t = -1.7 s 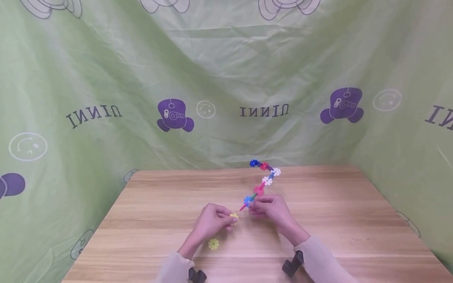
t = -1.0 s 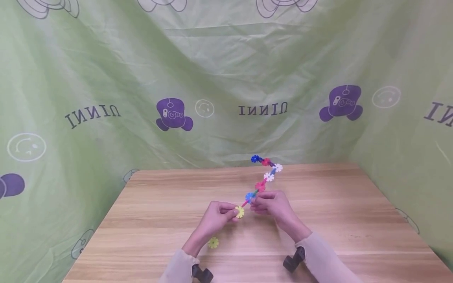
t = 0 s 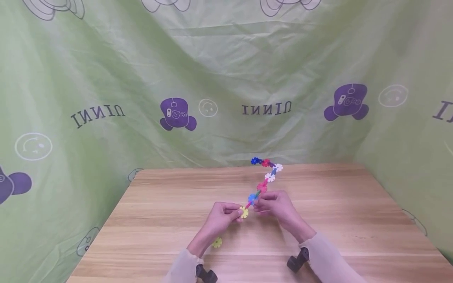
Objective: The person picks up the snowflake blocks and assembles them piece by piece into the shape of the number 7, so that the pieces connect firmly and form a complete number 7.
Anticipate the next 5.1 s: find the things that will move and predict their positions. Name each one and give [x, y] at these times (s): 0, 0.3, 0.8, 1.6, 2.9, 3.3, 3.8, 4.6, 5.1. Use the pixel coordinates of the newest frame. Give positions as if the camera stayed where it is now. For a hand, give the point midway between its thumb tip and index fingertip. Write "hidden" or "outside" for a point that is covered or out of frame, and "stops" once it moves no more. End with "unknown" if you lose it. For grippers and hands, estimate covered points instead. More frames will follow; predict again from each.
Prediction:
yellow snowflake block: [244, 212] [244, 212] [244, 208] [244, 208] [246, 205] stops
yellow snowflake block: [217, 242] [217, 242] [217, 242] [217, 242] [216, 239] [216, 240] [229, 225] [240, 210] [242, 210]
left hand: [244, 212] [244, 211] [243, 208] [244, 207] [218, 244] [216, 246] [227, 229] [239, 215] [243, 214]
right hand: [257, 203] [255, 203] [252, 202] [247, 210] [250, 206] stops

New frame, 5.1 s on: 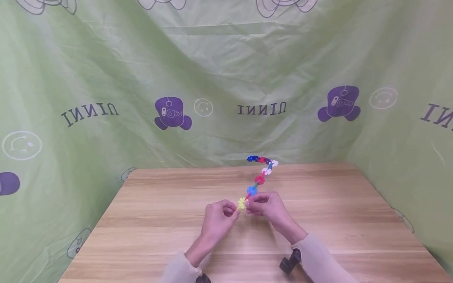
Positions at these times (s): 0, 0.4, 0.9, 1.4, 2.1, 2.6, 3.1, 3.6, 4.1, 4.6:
multicolored snowflake block chain: [260, 180] [260, 178] [261, 177] [257, 177] [249, 181] [238, 191] [237, 195] [239, 204] [238, 208] [238, 208]
yellow snowflake block: [242, 203] [243, 202] [243, 200] [243, 201] [239, 207] [233, 220] [234, 224] [241, 231] stops
yellow snowflake block: [238, 210] [241, 208] [240, 208] [240, 208] [236, 216] [232, 229] [234, 233] [242, 241] stops
left hand: [238, 213] [241, 211] [240, 209] [239, 210] [217, 189] [212, 175] [214, 181] [215, 185] [214, 186] [210, 187]
right hand: [247, 205] [249, 204] [248, 203] [248, 203] [243, 210] [238, 223] [238, 226] [245, 233] stops

